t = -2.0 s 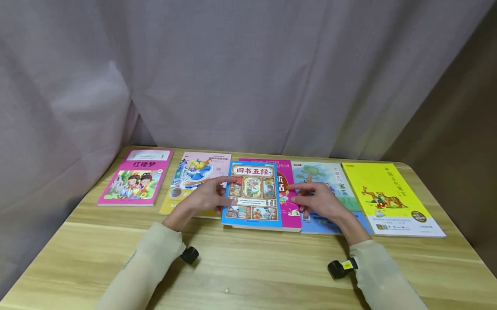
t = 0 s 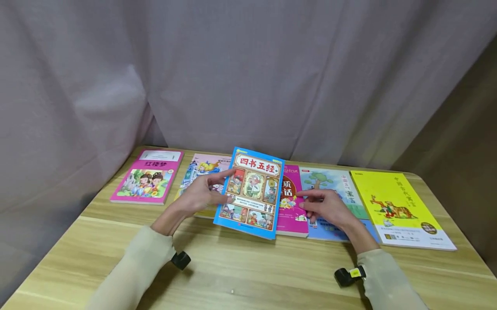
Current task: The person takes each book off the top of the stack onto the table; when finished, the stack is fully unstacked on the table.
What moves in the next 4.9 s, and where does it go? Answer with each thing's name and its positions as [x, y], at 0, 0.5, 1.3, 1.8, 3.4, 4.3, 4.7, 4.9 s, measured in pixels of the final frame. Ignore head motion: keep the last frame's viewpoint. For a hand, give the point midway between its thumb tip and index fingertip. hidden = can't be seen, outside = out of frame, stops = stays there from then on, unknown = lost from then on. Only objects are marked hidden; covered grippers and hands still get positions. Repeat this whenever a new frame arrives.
blue book with illustrated panels: [252, 191] [227, 194] [157, 230] [134, 253] [101, 259] [102, 254] stops
left hand: [243, 184] [220, 186] [149, 220] [126, 243] [97, 255] [197, 207] [229, 205] [247, 200]

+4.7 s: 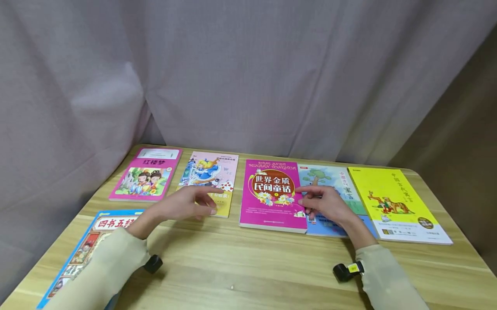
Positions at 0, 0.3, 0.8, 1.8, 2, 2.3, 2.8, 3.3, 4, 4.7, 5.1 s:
magenta fairy tale book: [273, 194] [273, 194] [273, 194] [273, 194] [271, 193] [271, 194] [269, 193] [263, 192] [244, 197] [228, 206] [223, 207]
left hand: [228, 202] [245, 197] [260, 188] [259, 188] [259, 188] [258, 189] [257, 187] [251, 187] [231, 192] [214, 195] [212, 194]

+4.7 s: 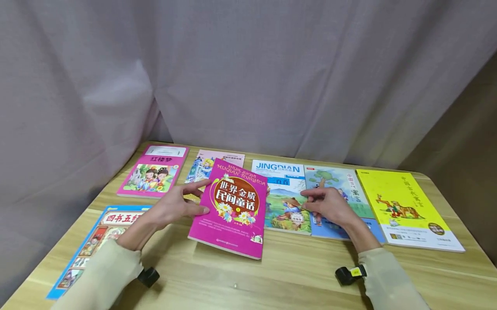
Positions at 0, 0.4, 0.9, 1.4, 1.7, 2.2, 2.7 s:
magenta fairy tale book: [233, 205] [228, 206] [199, 227] [185, 258] [190, 262] [185, 262] [182, 260]
left hand: [219, 194] [218, 192] [181, 215] [164, 246] [170, 250] stops

